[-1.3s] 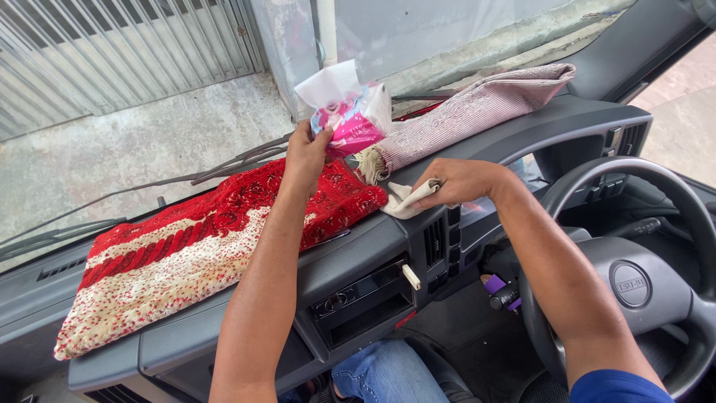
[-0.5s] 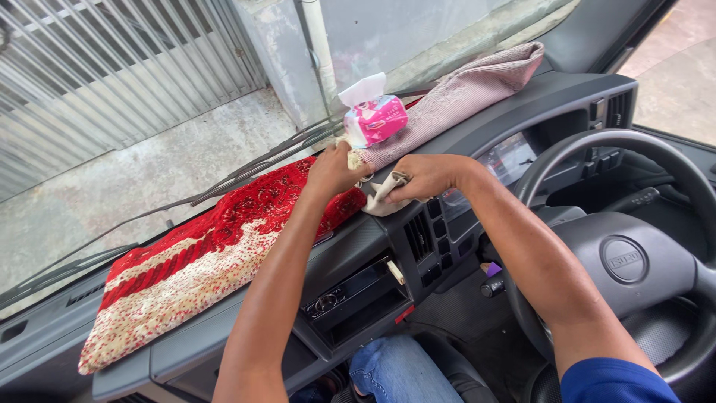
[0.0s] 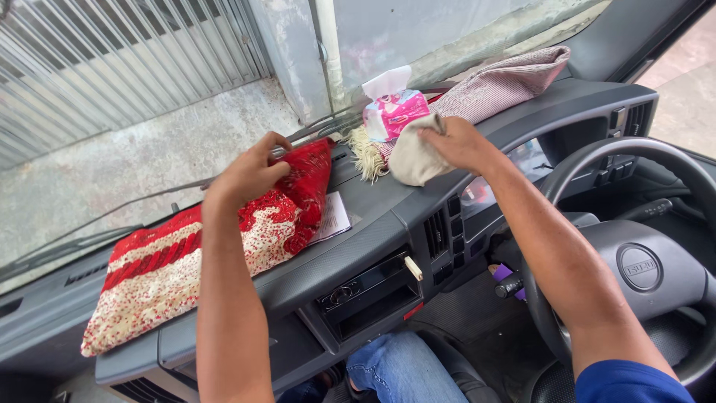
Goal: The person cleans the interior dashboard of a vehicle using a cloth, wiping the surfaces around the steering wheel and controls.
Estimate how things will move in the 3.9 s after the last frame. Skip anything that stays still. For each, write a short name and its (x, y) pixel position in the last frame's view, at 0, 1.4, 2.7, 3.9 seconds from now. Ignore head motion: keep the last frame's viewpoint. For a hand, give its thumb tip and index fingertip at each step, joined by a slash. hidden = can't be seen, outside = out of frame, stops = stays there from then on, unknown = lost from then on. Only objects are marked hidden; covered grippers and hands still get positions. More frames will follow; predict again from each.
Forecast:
beige cleaning cloth: (416, 154) (363, 180) (322, 190) (329, 183)
red and cream folded mat: (196, 255) (218, 241) (217, 238) (213, 246)
left hand: (285, 168)/(287, 149) (245, 182)/(243, 182) (240, 183)/(238, 185) (235, 188)/(235, 192)
right hand: (421, 134)/(421, 138) (357, 187)/(343, 183) (325, 195)/(321, 190) (338, 186)/(331, 178)

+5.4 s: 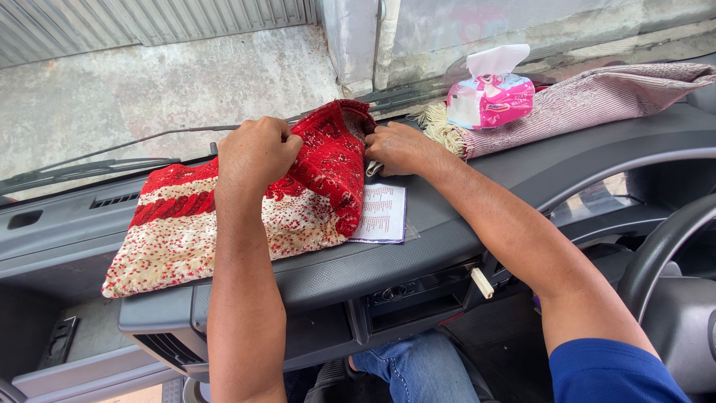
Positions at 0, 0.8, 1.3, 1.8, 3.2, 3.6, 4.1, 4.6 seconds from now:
beige cleaning cloth: (375, 168) (392, 170) (416, 173) (420, 190) (429, 193) (430, 195) (391, 189) (402, 183)
red and cream folded mat: (265, 208) (263, 205) (266, 203) (230, 209) (235, 209) (233, 204) (241, 196) (238, 194)
white printed paper: (380, 214) (380, 214) (380, 214) (371, 208) (368, 213) (374, 215) (364, 198) (367, 194)
left hand: (290, 141)/(288, 144) (286, 136)/(284, 136) (303, 139)/(298, 135) (323, 98)/(322, 87) (311, 92)/(309, 86) (316, 91)/(315, 82) (331, 92)/(334, 80) (327, 87)/(326, 79)
right hand: (385, 172)/(376, 159) (378, 171)/(368, 165) (395, 177)/(387, 156) (385, 208)/(369, 180) (396, 214)/(390, 181) (395, 205)/(388, 179) (361, 173)/(354, 151) (377, 179)/(378, 163)

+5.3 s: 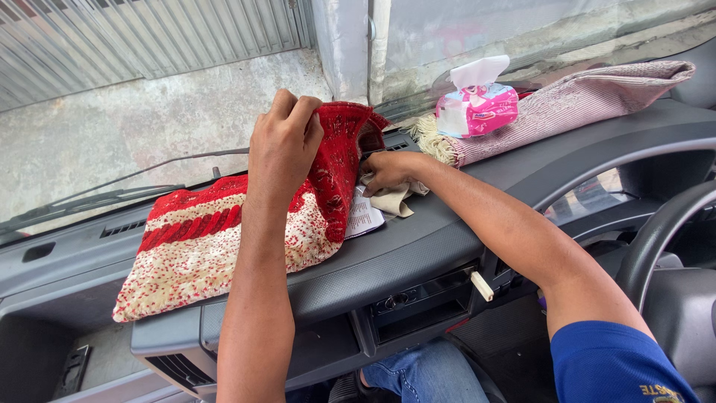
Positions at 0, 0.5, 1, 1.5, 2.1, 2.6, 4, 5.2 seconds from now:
beige cleaning cloth: (393, 199) (392, 198) (380, 199) (393, 174) (428, 154) (433, 142) (542, 102) (476, 158)
red and cream folded mat: (235, 224) (238, 224) (242, 221) (247, 216) (263, 224) (260, 233) (268, 224) (268, 224)
pale pink fringed mat: (559, 105) (559, 105) (559, 105) (559, 105) (559, 105) (559, 105) (559, 105) (578, 108)
left hand: (317, 115)/(316, 108) (320, 118)/(320, 110) (338, 116)/(338, 105) (349, 117)/(349, 100) (417, 187)/(417, 151) (432, 215)/(433, 171) (434, 174)/(433, 158) (448, 129)/(445, 124)
right hand: (367, 196)/(364, 178) (367, 191)/(361, 173) (349, 178)/(343, 157) (381, 140)/(374, 132) (415, 111)/(417, 109) (429, 93)/(459, 91) (549, 126)/(557, 95) (488, 167)/(484, 165)

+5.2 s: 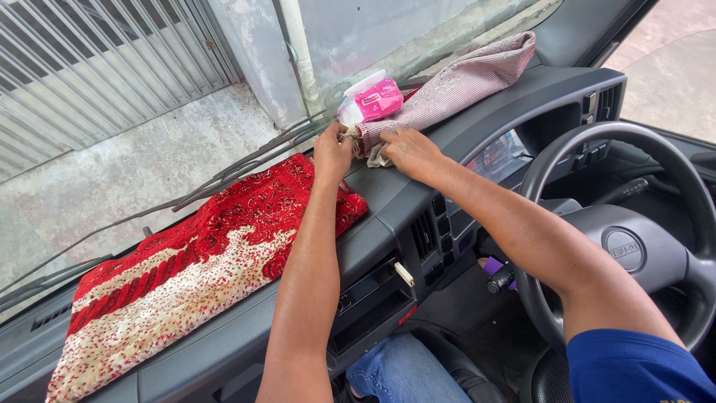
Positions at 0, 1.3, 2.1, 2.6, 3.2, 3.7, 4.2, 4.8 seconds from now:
beige cleaning cloth: (379, 156) (437, 132) (440, 147) (442, 150) (437, 157) (453, 139) (457, 102) (484, 98)
pale pink fringed mat: (442, 95) (447, 86) (446, 88) (444, 94) (444, 94) (447, 96) (435, 109) (457, 107)
left hand: (348, 136)/(345, 132) (362, 150)/(347, 153) (369, 152)/(354, 152) (379, 147)/(370, 153) (380, 159)/(370, 152) (398, 137)/(395, 138) (406, 175)/(412, 149) (402, 164)/(406, 147)
right hand: (391, 160)/(388, 160) (437, 116)/(436, 111) (438, 119)/(433, 120) (442, 121)/(437, 122) (424, 136)/(417, 118) (446, 98)/(454, 95) (474, 52)/(477, 48) (494, 97)/(498, 83)

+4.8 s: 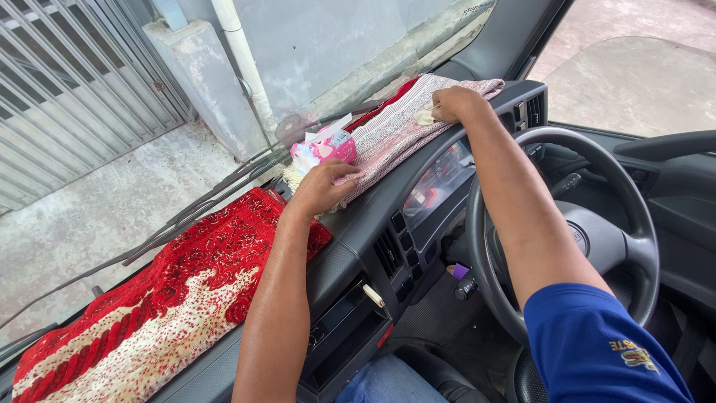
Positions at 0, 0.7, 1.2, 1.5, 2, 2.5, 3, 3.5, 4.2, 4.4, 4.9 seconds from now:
pink tissue pack: (323, 150) (323, 150) (323, 150) (323, 150) (323, 150) (323, 150) (323, 150) (313, 148) (313, 156) (291, 173) (290, 176)
beige cleaning cloth: (425, 116) (455, 95) (410, 107) (379, 186) (371, 212) (372, 212) (373, 211) (362, 150) (374, 170) (362, 184) (360, 185)
pale pink fringed mat: (399, 128) (402, 126) (388, 144) (401, 114) (402, 117) (404, 117) (402, 119) (423, 99) (405, 116) stops
left hand: (356, 188)/(358, 171) (352, 199)/(356, 176) (313, 184)/(304, 187) (315, 183)/(309, 191) (332, 188)/(318, 194) (328, 187)/(319, 193) (329, 191)/(321, 193) (306, 173)/(287, 166) (303, 162)/(287, 160) (262, 159)/(254, 166) (298, 195)/(252, 175)
right hand: (433, 114)/(435, 101) (461, 98)/(474, 77) (416, 92)/(416, 86) (356, 175)/(358, 168) (354, 192)/(349, 186) (356, 195)/(355, 192) (350, 201)/(353, 189) (345, 119)/(360, 119) (350, 158)/(339, 144) (339, 174)/(313, 161) (332, 192)/(334, 174)

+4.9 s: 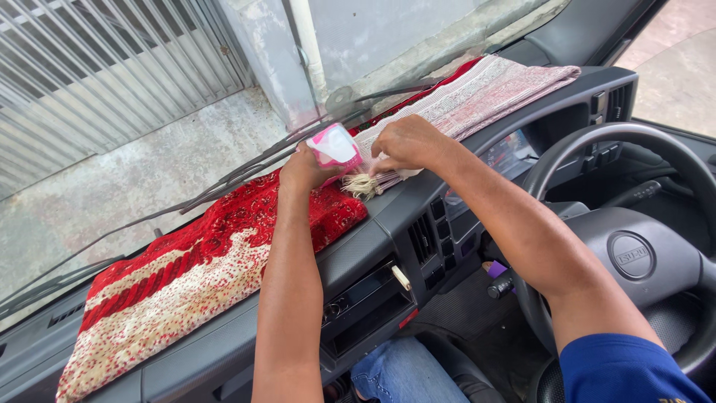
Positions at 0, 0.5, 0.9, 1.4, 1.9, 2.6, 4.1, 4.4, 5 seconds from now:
beige cleaning cloth: (405, 171) (399, 173) (394, 174) (410, 167) (438, 202) outside (391, 383) (381, 305) (321, 367)
left hand: (341, 172)/(299, 147) (350, 158)/(290, 119) (352, 138)/(301, 122) (346, 109)/(310, 89) (330, 372)/(328, 360) outside (188, 293)/(173, 299) (183, 285)/(180, 306) (190, 289)/(187, 308)
right hand: (376, 175)/(380, 156) (404, 175)/(399, 168) (401, 170)/(402, 168) (377, 163)/(384, 143) (465, 157)/(432, 148) outside (382, 373)/(377, 332) (378, 294)/(397, 277) (331, 373)/(323, 352)

